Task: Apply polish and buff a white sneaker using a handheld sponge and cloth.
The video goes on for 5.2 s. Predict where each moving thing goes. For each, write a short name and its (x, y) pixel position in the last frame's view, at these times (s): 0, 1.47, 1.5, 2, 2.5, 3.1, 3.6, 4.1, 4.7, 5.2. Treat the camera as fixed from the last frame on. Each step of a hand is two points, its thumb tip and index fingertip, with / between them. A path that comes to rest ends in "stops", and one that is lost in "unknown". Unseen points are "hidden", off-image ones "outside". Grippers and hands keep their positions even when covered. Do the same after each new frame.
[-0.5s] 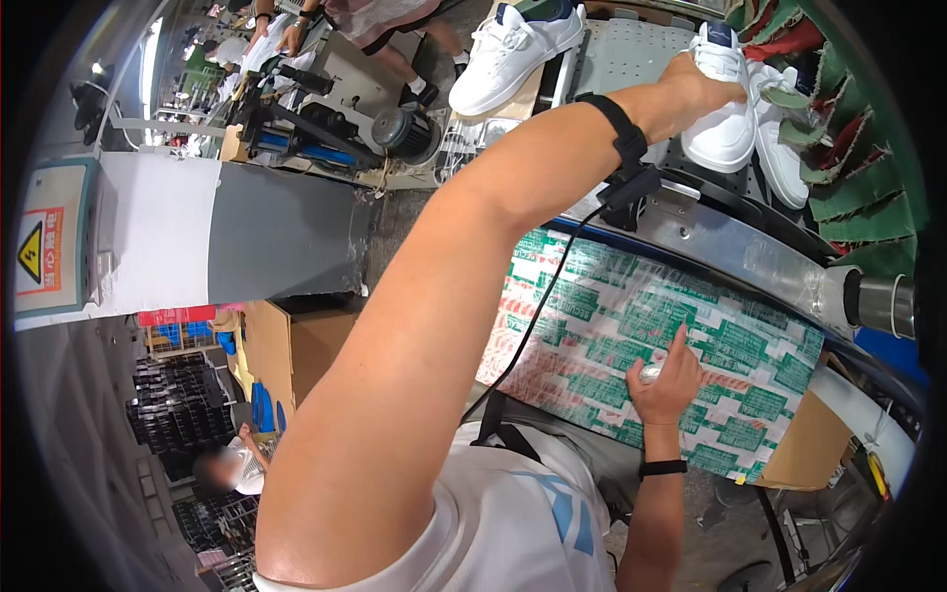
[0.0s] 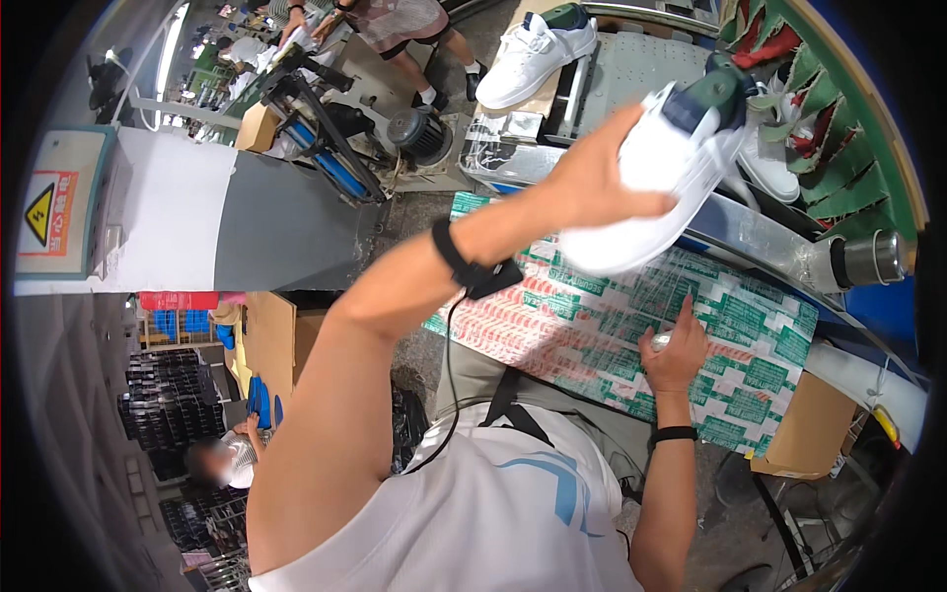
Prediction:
white sneaker with green last: (658, 175) (555, 318) (555, 317) (553, 337) stops
small white-handled hand tool: (661, 340) (527, 374) (521, 377) (575, 389) (590, 466) (565, 425) (538, 400) (542, 413) (564, 410) (559, 420)
left hand: (669, 208)/(659, 122) (553, 309)/(563, 254) (552, 307)/(560, 254) (556, 323)/(562, 251) (562, 316)/(565, 256) (561, 315)/(563, 251) (568, 323)/(569, 253) (565, 319)/(566, 253) stops
right hand: (654, 331)/(691, 296) (506, 383)/(525, 337) (499, 381)/(520, 337) (552, 392)/(573, 341) (569, 473)/(590, 417) (548, 428)/(571, 376) (531, 398)/(540, 349) (532, 412)/(545, 359) (544, 410)/(566, 360) (550, 414)/(564, 367)

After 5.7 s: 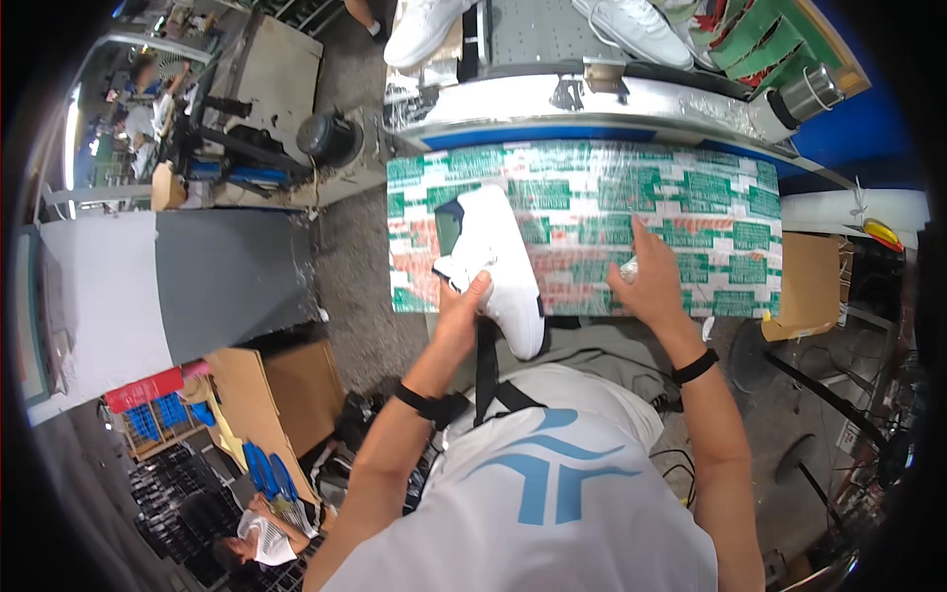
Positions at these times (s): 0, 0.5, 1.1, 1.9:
white sneaker with green last: (496, 266) (454, 104) (453, 19) (443, 27)
small white-handled hand tool: (629, 268) (640, 248) (636, 250) (630, 249)
left hand: (488, 275)/(472, 252) (461, 106)/(419, 73) (444, 54)/(405, 4) outside/(593, 4)
right hand: (614, 266)/(636, 215) (628, 242)/(653, 193) (626, 243)/(651, 196) (619, 244)/(645, 199)

